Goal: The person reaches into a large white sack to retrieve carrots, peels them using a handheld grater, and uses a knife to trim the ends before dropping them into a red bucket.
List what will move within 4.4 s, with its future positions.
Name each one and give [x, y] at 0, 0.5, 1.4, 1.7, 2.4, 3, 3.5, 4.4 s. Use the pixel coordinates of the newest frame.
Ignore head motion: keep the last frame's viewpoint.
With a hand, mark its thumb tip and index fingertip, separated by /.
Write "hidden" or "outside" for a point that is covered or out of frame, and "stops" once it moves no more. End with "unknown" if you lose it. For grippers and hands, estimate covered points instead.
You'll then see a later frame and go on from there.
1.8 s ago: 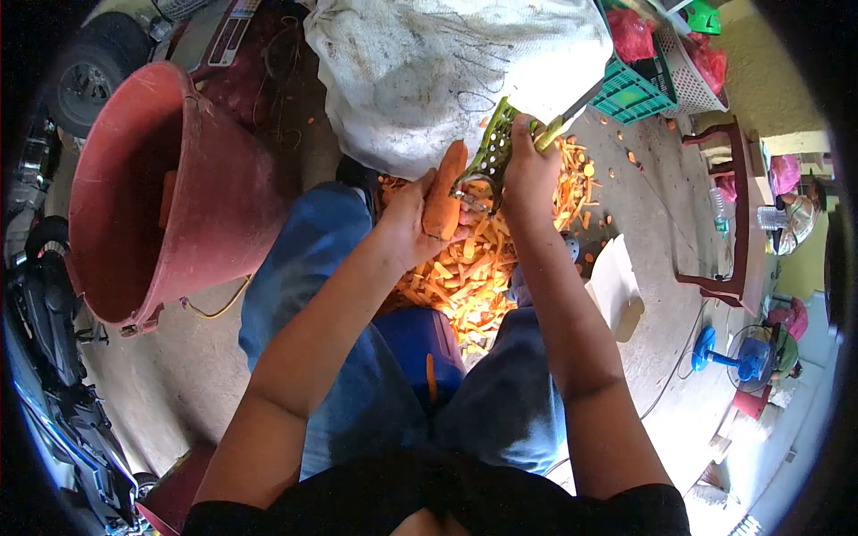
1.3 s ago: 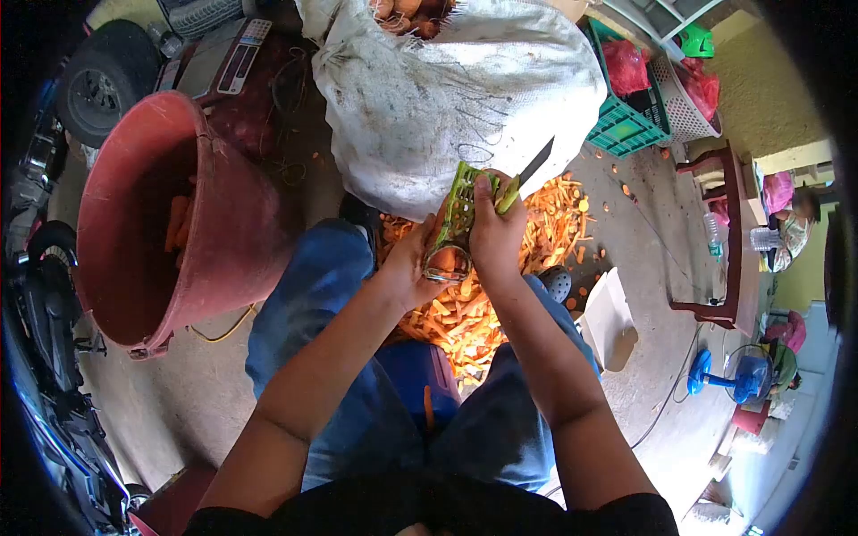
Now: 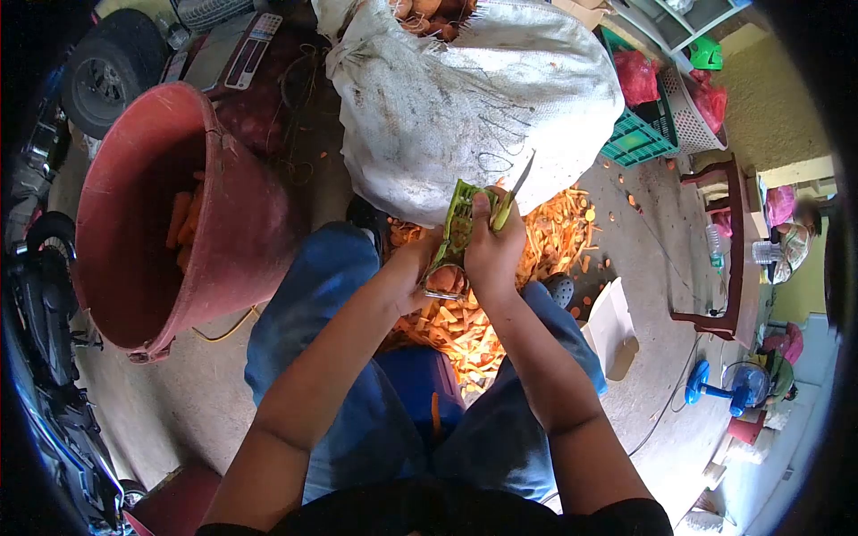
carrot: [448, 268] [453, 275] [444, 269] [423, 246] [429, 246] [411, 226] [434, 260] [432, 236]
green handheld grater-peeler: [456, 237] [545, 200] [532, 196] [445, 227] [503, 207] [455, 271] [469, 294] [478, 283]
green-handled knife: [513, 192] [609, 185] [594, 178] [513, 190] [557, 166] [445, 218] [455, 224] [473, 238]
left hand: [438, 226]/[462, 238] [451, 245]/[477, 263] [442, 239]/[461, 261] [421, 217]/[445, 222] [445, 245]/[436, 242] [432, 234]/[413, 231] [456, 283]/[450, 257] [441, 259]/[437, 228]
right hand: [483, 195]/[481, 195] [576, 178]/[565, 182] [564, 171]/[554, 176] [472, 189]/[469, 187] [525, 168]/[519, 172] [444, 237]/[451, 229] [446, 249]/[446, 242] [479, 254]/[483, 245]

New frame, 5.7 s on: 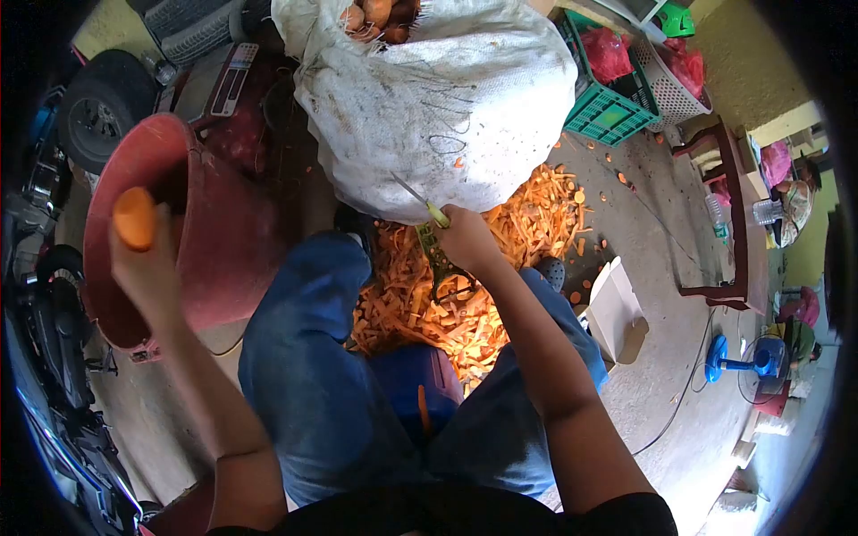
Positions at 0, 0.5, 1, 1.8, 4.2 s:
green handheld grater-peeler: [440, 259] [467, 255] [474, 257] [494, 354] hidden
green-handled knife: [424, 202] [469, 204] [480, 195] [480, 251] hidden
left hand: [161, 205]/[134, 198] [282, 233]/[328, 201] [416, 267]/[443, 269] [410, 276]/[415, 273] [431, 318]/[431, 318]
right hand: [439, 225]/[443, 222] [462, 220]/[468, 222] [468, 215]/[469, 223] [461, 308]/[392, 315] [426, 468]/[389, 486]

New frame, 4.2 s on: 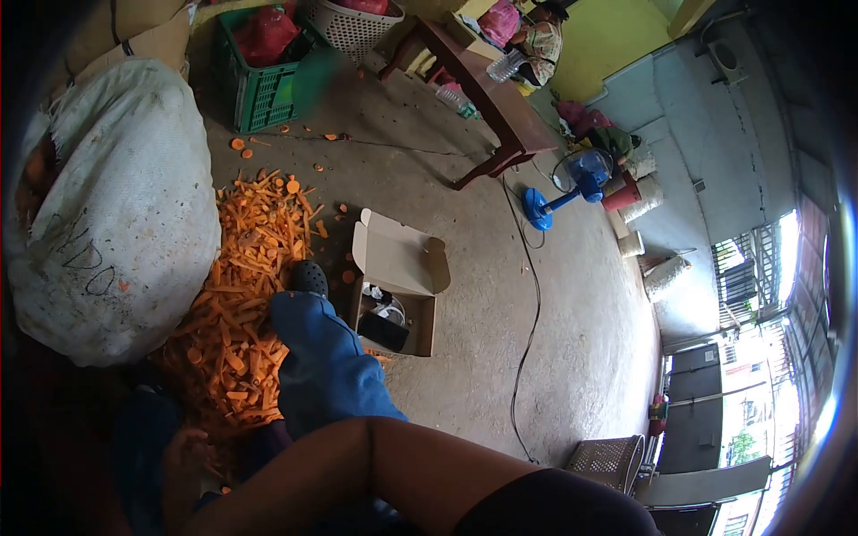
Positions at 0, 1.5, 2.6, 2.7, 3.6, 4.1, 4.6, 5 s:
green handheld grater-peeler: hidden [171, 302] [213, 191] [215, 189] [202, 187] [192, 194] [189, 196] [190, 218]
green-handled knife: hidden [162, 200] [222, 133] [226, 131] [208, 134] [192, 144] [188, 144] [184, 159]
large white woven sack: [118, 214] [118, 214] [106, 211] [106, 207] [92, 190] [100, 204] [104, 210] [104, 210]
left hand: [200, 445]/[203, 441] [195, 408]/[196, 397] [81, 143]/[78, 140] [88, 132]/[86, 127] [136, 58]/[121, 53] [71, 111]/[65, 116] [80, 116]/[58, 141] unknown
right hand: outside [145, 249]/[146, 257] [206, 142]/[207, 149] [209, 143]/[211, 149] [197, 143]/[200, 149] [183, 153]/[192, 159] [182, 156]/[191, 163] [183, 173]/[188, 176]

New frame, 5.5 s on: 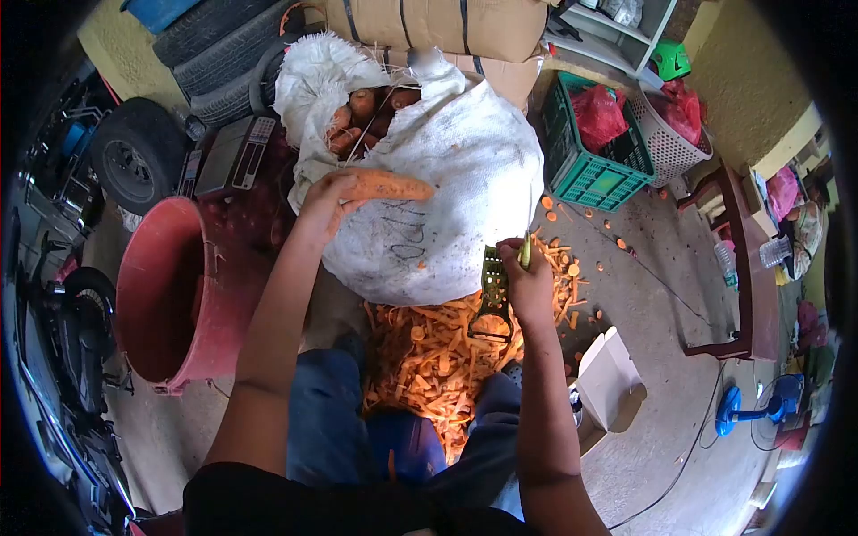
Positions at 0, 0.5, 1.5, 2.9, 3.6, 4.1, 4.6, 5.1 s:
carrot: [382, 185] [344, 314] [372, 370] [359, 356] [379, 368] [368, 378] [385, 364] [393, 380]
green handheld grater-peeler: [493, 291] [462, 290] [481, 267] [411, 300] [461, 276] [403, 325] [491, 284] [531, 270]
green-handled knife: [527, 241] [513, 236] [529, 250] [459, 267] [512, 256] [451, 292] [558, 274] [584, 261]
left hand: [347, 177]/[352, 168] [350, 277]/[381, 272] [395, 315]/[417, 330] [397, 294]/[423, 306] [407, 307]/[431, 328] [409, 294]/[433, 308] [413, 304]/[435, 313] [417, 329]/[438, 342]
right hand: [508, 248]/[504, 249] [479, 247]/[475, 246] [508, 248]/[504, 249] [444, 256]/[443, 257] [497, 249]/[494, 248] [436, 283]/[438, 281] [528, 260]/[518, 255] [558, 247]/[550, 248]

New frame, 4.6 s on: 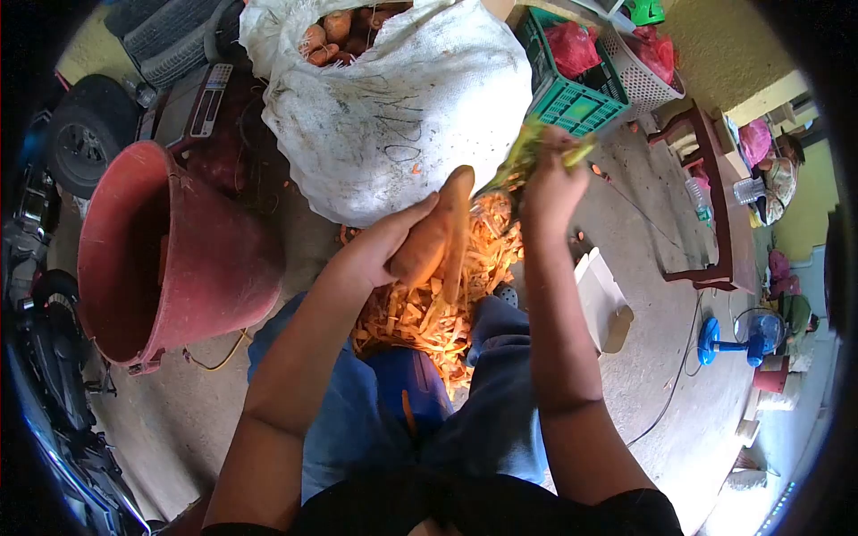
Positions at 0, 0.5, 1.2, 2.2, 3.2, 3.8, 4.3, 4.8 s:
carrot: [434, 230] [443, 260] [436, 237] [415, 251] [438, 248] [433, 252] [376, 179] [389, 184]
green handheld grater-peeler: [515, 163] [545, 159] [550, 155] [419, 207] [549, 157] [550, 153] [459, 232] [452, 234]
green-handled knife: [585, 150] [599, 149] [605, 149] [471, 165] [614, 149] [608, 144] [428, 172] [426, 172]
left hand: [427, 194]/[447, 207] [438, 217]/[459, 235] [425, 201]/[452, 226] [414, 184]/[441, 199] [433, 212]/[452, 235] [422, 208]/[447, 232] [394, 188]/[382, 178] [403, 194]/[387, 183]
right hand: [555, 135]/[541, 134] [572, 134]/[562, 138] [576, 132]/[566, 134] [448, 154]/[446, 156] [579, 133]/[566, 132] [573, 133]/[564, 129] [437, 190]/[447, 188] [440, 190]/[444, 187]

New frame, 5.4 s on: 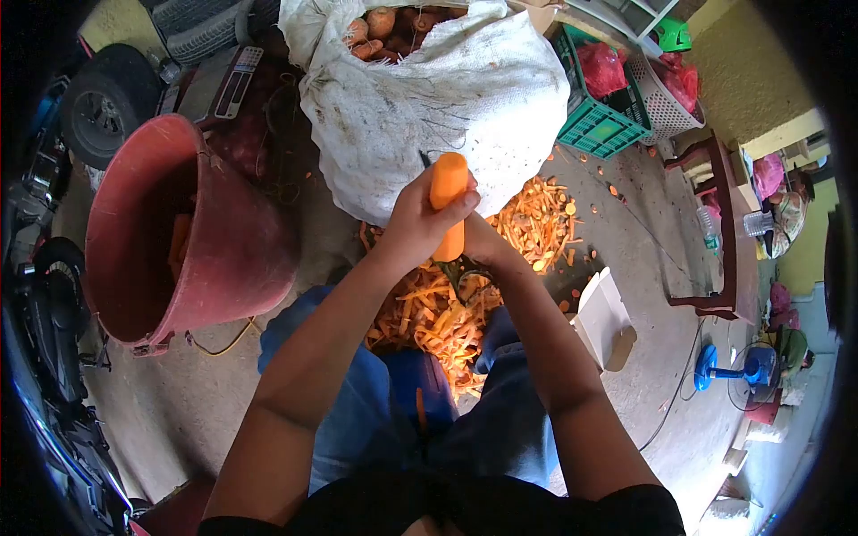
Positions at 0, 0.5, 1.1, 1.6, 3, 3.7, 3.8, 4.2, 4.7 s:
carrot: [449, 201] [429, 171] [437, 183] [438, 202] hidden hidden hidden hidden hidden
carrot: [355, 32] [355, 32] [355, 32] [355, 32] [355, 32] [355, 32] [355, 32] [357, 29] [377, 33]
green handheld grater-peeler: [463, 272] [465, 242] [475, 233] [489, 251] [497, 227] [505, 215] [506, 213] [507, 215] [498, 219]
green-handled knife: [426, 161] [493, 159] [490, 176] [477, 193] [481, 172] [476, 165] [475, 166] [466, 173] [469, 173]
left hand: [475, 195]/[469, 186] [424, 160]/[419, 136] [439, 215]/[439, 181] [434, 228]/[439, 188] [183, 254]/[186, 259] [346, 29]/[347, 22] [374, 32]/[371, 27] [376, 43]/[362, 35] outside
right hand: [430, 224]/[424, 219] [460, 189]/[449, 193] [475, 182]/[475, 182] [482, 209]/[480, 203] [491, 185]/[496, 187] [499, 182]/[502, 179] [499, 180]/[504, 178] [494, 183]/[499, 178] [495, 191]/[497, 184]

